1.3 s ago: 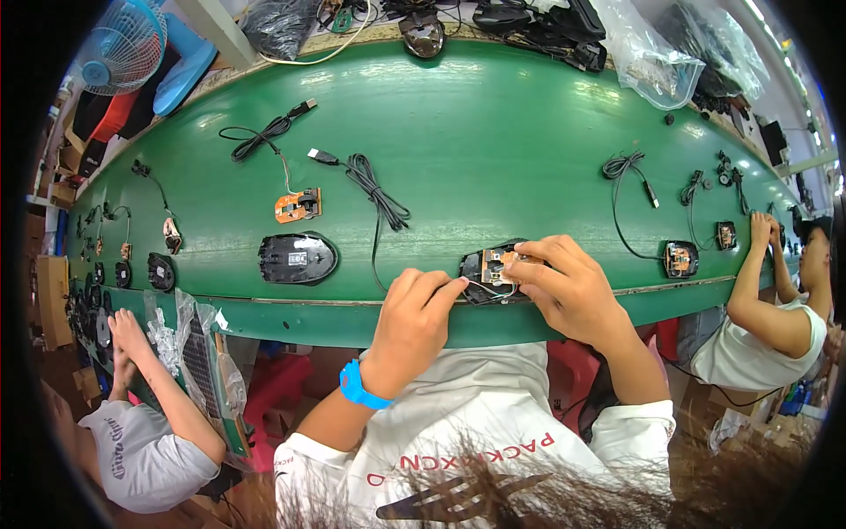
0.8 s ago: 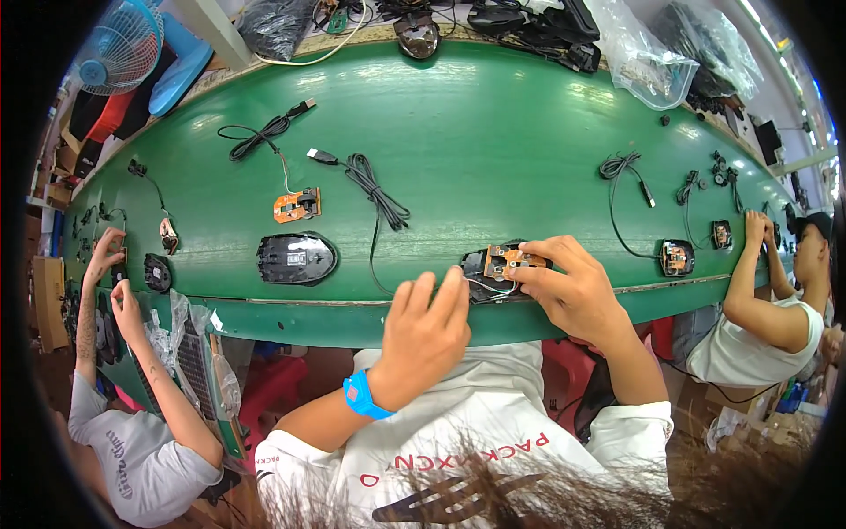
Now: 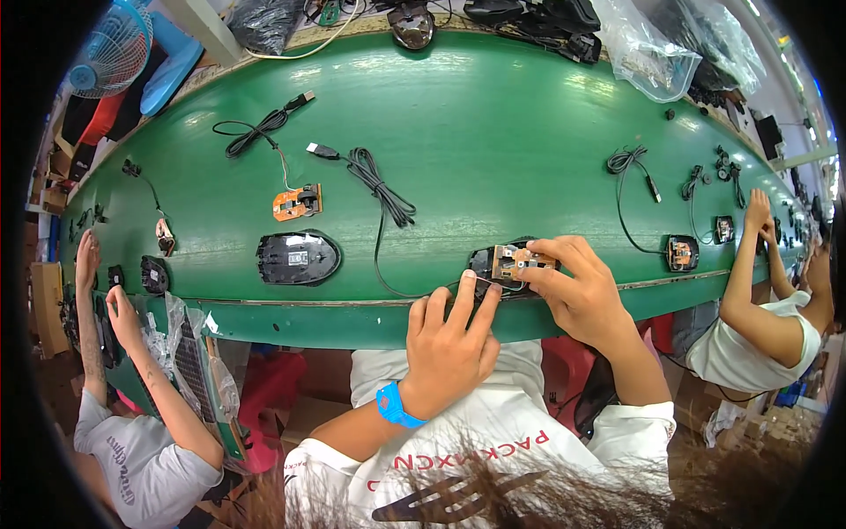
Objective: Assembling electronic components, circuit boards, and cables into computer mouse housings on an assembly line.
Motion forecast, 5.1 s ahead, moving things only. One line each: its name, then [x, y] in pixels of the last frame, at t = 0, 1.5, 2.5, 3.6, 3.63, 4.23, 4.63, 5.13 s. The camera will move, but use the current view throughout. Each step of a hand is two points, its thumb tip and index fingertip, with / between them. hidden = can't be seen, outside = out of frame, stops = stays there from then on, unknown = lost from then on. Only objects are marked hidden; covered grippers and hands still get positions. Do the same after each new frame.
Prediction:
orange circuit board with USB cable: [518, 263] [498, 277] [492, 276] [502, 274] [503, 274] [505, 278] [508, 280] [512, 280]
left hand: [479, 333]/[495, 290] [467, 332]/[488, 296] [455, 337]/[469, 302] [451, 315]/[491, 290] [451, 316]/[491, 290] [455, 321]/[490, 297] [458, 324]/[492, 300] unknown
right hand: [538, 286]/[524, 271] [529, 293]/[514, 279] [532, 303]/[509, 279] [518, 318]/[504, 284] [519, 318]/[505, 284] [528, 319]/[522, 291] [516, 323]/[517, 289] [524, 326]/[521, 299]

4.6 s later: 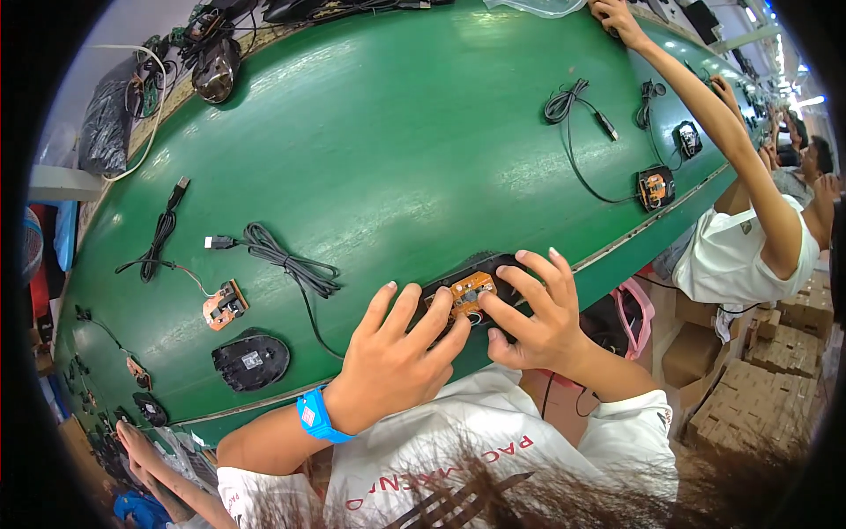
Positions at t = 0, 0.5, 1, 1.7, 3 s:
orange circuit board with USB cable: [471, 292] [474, 290] [476, 291] [480, 285] [479, 204]
black mouse bottom housing: [473, 287] [477, 286] [480, 287] [483, 284] [486, 200]
empty black mouse bottom housing: [251, 361] [251, 361] [251, 361] [251, 361] [275, 338]
right hand: [496, 327]/[484, 295] [505, 329]/[491, 304] [506, 333]/[496, 308] [509, 339]/[506, 300] [499, 313]/[488, 292]

